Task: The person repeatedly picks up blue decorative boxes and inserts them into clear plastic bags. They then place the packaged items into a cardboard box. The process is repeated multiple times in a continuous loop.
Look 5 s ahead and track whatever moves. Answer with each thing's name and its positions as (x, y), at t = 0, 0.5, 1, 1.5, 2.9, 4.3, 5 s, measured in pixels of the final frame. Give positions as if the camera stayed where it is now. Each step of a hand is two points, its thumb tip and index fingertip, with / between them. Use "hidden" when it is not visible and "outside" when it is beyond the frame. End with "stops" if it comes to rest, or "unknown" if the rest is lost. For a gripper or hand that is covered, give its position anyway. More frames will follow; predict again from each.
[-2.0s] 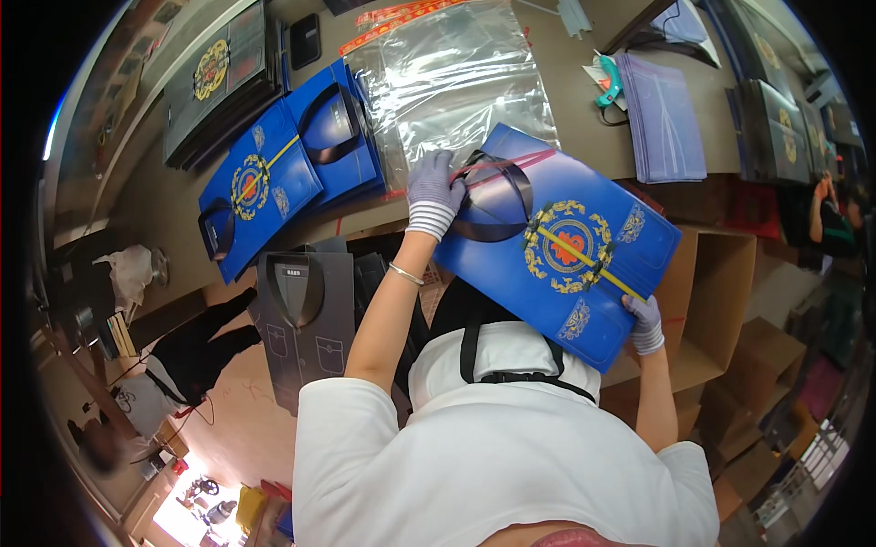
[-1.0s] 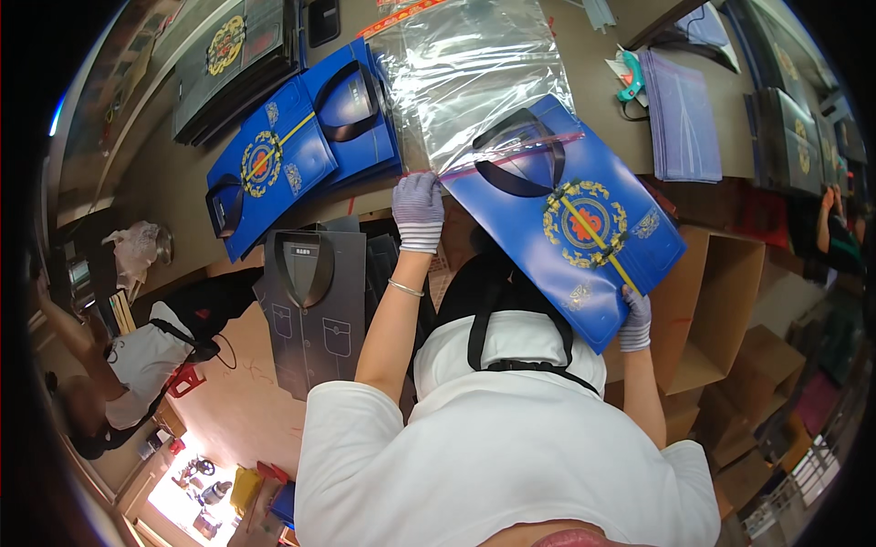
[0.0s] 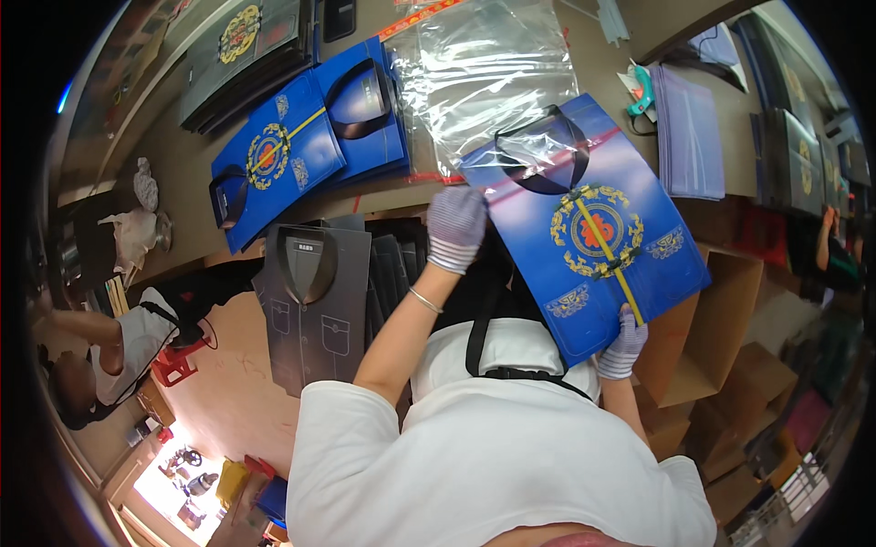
blue paper shirt with gold emblem: (589, 223) (545, 196) (540, 187) (561, 184) (550, 88) (512, 97) (501, 122)
clear plastic bag with orange header: (495, 85) (490, 76) (498, 92) (560, 173) (550, 88) (512, 97) (501, 122)
lavender paper trousers: (690, 133) (690, 133) (690, 133) (690, 133) (694, 146) (516, 93) (509, 116)
left hand: (482, 204)/(482, 195) (460, 157)/(459, 160) (466, 168)/(461, 166) (499, 286)/(501, 289) (541, 182)/(539, 169) (523, 175)/(524, 169) (463, 219)/(473, 222)
right hand: (627, 307)/(624, 301) (593, 300)/(593, 300) (601, 128)/(607, 130) (615, 277)/(612, 277) (681, 190)/(666, 208) (533, 183)/(529, 169) (479, 230)/(479, 221)

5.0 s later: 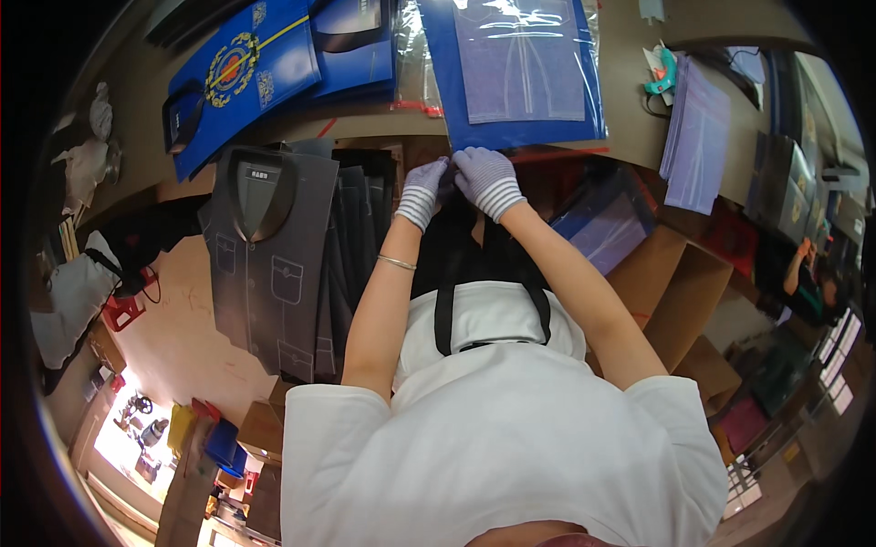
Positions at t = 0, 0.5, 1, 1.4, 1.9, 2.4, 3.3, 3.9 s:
blue paper shirt with gold emblem: (513, 62) (507, 61) (510, 46) (521, 39) (654, 264) (607, 226) (636, 268) (636, 268)
clear plastic bag with orange header: (513, 62) (507, 61) (510, 46) (522, 36) (652, 257) (607, 226) (636, 268) (636, 268)
lavender paper trousers: (520, 57) (510, 59) (503, 48) (506, 48) (669, 280) hidden hidden hidden
blue paper shirt with gold emblem: (238, 71) (238, 71) (238, 71) (238, 71) (238, 71) (238, 71) (272, 63) (718, 134)
left hand: (441, 158)/(451, 163) (436, 155)/(443, 163) (395, 122)/(437, 115) (391, 115)/(419, 105) (390, 115)/(416, 108) (377, 93)/(399, 97) (313, 117)/(322, 93) (530, 152)/(535, 141)
right hand: (459, 173)/(460, 163) (703, 257)/(705, 258) (521, 139)/(510, 133) (574, 63)/(578, 60) (697, 321)/(695, 310) (587, 220)/(596, 207) (556, 154)/(518, 164) (729, 238)/(734, 225)

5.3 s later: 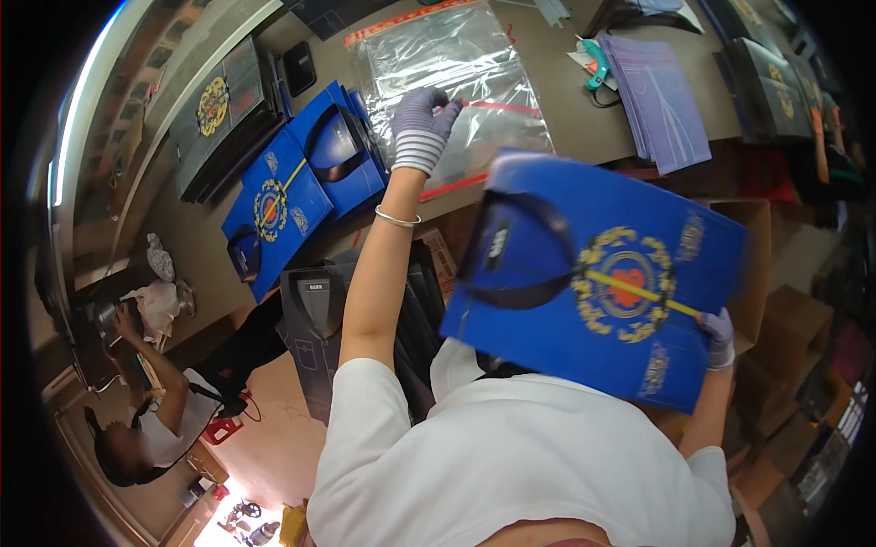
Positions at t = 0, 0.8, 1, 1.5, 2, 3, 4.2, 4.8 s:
blue paper shirt with gold emblem: (602, 280) (576, 233) (579, 229) (583, 207) (547, 196) (570, 154) (506, 100) (521, 101)
clear plastic bag with orange header: (445, 71) (457, 85) (460, 85) (490, 86) (469, 91) (568, 155) (505, 100) (520, 101)
lavender paper trousers: (660, 103) (660, 103) (660, 103) (660, 103) (660, 103) (660, 103) (694, 185) (531, 101)
left hand: (459, 105)/(443, 103) (423, 168)/(419, 159) (428, 165)/(424, 159) (474, 178)/(468, 171) (461, 160)/(458, 165) (538, 279)/(536, 278) (534, 166)/(532, 161) (547, 180)/(546, 175)
right hand: (702, 314)/(695, 297) (642, 296)/(638, 278) (641, 298)/(635, 279) (624, 282)/(619, 279) (615, 139)/(615, 140) (651, 209)/(658, 225) (692, 259)/(688, 249) (554, 201)/(545, 194)

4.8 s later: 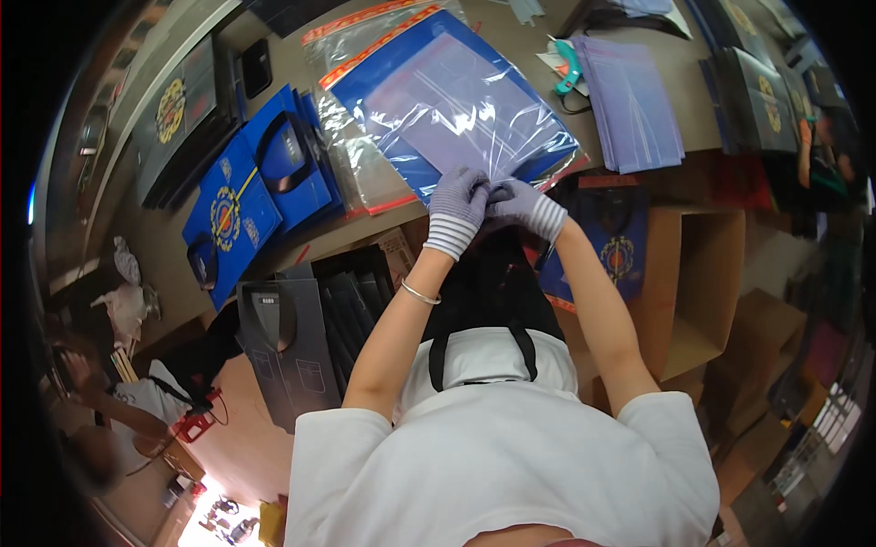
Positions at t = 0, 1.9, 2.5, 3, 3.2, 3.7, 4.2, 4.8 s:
blue paper shirt with gold emblem: (449, 109) (403, 116) (665, 248) (582, 242) (586, 243) (586, 267) stops
clear plastic bag with orange header: (449, 109) (403, 113) (660, 241) (582, 242) (586, 243) (586, 267) stops
lavender paper trousers: (458, 109) (392, 107) (659, 254) (596, 239) (598, 243) (596, 285) stops
blue paper shirt with gold emblem: (229, 219) (229, 219) (229, 219) (229, 219) (225, 226) (294, 239) (594, 103) (566, 219)
clear plastic bag with orange header: (363, 171) (363, 171) (363, 171) (363, 171) (363, 171) (363, 171) (397, 138) (395, 103)
left hand: (483, 187)/(483, 182) (346, 225)/(368, 208) (345, 221)/(368, 205) (363, 216)/(362, 206) (292, 221)/(264, 212) (379, 286)/(376, 256) (444, 207)/(444, 197) (433, 160)/(431, 159)
right hand: (493, 207)/(484, 199) (501, 97)/(504, 99) (727, 286)/(722, 271) (563, 233)/(566, 232) (563, 224)/(565, 225) (380, 192)/(371, 219) (677, 209)/(673, 186) (626, 315)/(626, 305)

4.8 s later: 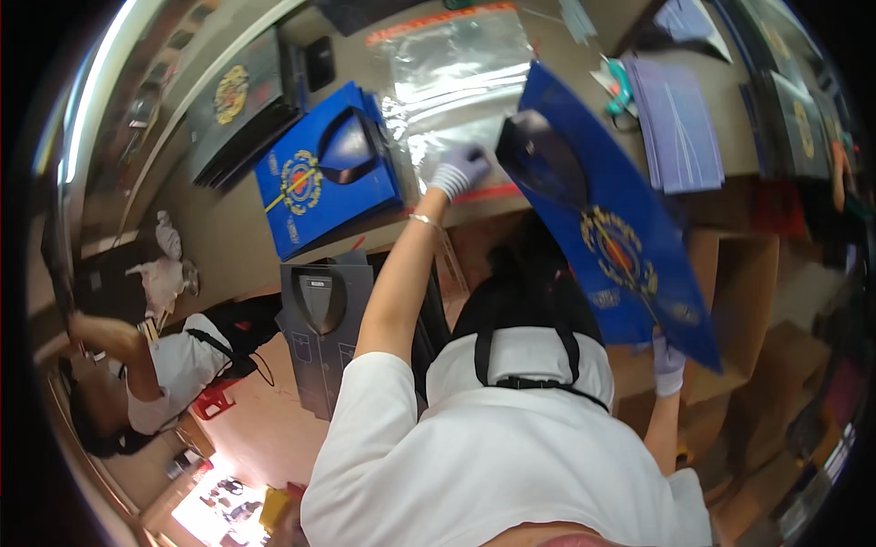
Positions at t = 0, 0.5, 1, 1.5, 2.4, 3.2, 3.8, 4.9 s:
blue paper shirt with gold emblem: (609, 232) (606, 233) (611, 221) (572, 245) (590, 253) (587, 241) (530, 213) (523, 78)
clear plastic bag with orange header: (454, 103) (463, 89) (449, 102) (454, 98) (465, 111) (491, 122) (479, 114) (535, 81)
left hand: (486, 162)/(484, 160) (488, 159)/(487, 162) (464, 145)/(463, 145) (458, 120)/(451, 118) (457, 195)/(453, 186) (494, 214)/(485, 211) (453, 173)/(449, 176) (478, 214)/(488, 199)
right hand: (656, 336)/(657, 326) (657, 296)/(662, 285) (654, 318)/(661, 312) (618, 332)/(625, 317) (652, 329)/(642, 314) (635, 320)/(628, 331) (589, 125)/(589, 126) (626, 133)/(621, 127)

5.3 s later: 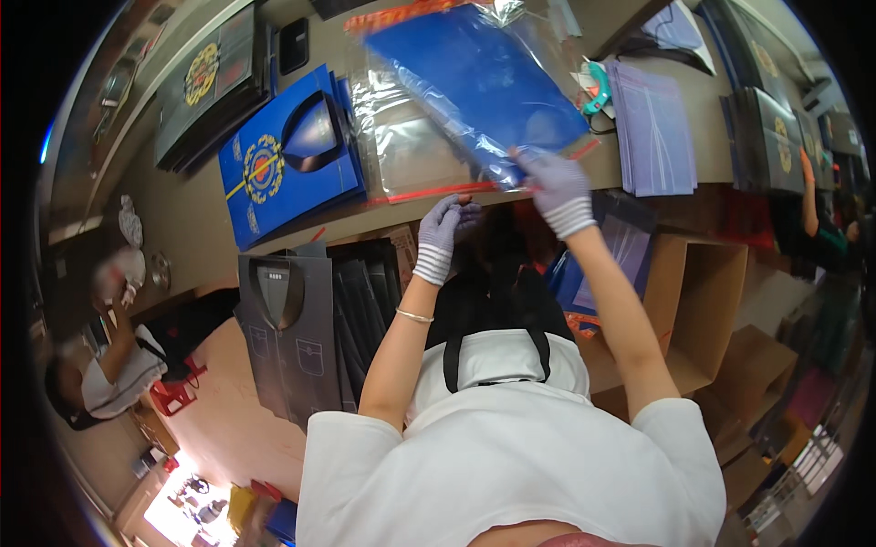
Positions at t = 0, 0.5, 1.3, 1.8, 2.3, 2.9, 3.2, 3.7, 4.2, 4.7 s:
blue paper shirt with gold emblem: (476, 85) (477, 99) (483, 108) (474, 130) (468, 134) (456, 125) (448, 119) (486, 125) (659, 279) (603, 260)
clear plastic bag with orange header: (472, 85) (477, 99) (483, 108) (474, 130) (468, 134) (456, 125) (448, 119) (486, 125) (654, 276) (603, 260)
lavender paper trousers: (653, 130) (657, 136) (515, 146) (465, 126) (460, 138) (453, 128) (443, 119) (486, 125) (670, 291) hidden
left hand: (457, 209)/(465, 198) (494, 186)/(492, 174) (494, 178)/(492, 174) (432, 230)/(449, 234) (432, 229)/(440, 232) (404, 211)/(435, 196) (366, 208)/(393, 186) (370, 203)/(394, 187) (373, 200)/(396, 188) (341, 177)/(365, 183)
right hand: (536, 174)/(515, 150) (652, 184)/(639, 204) (522, 215)/(517, 208) (477, 241)/(474, 229) (560, 217)/(562, 203) (506, 238)/(492, 231) (578, 148)/(575, 151) (552, 115)/(553, 93) (704, 271)/(696, 265) (594, 267)/(603, 255)

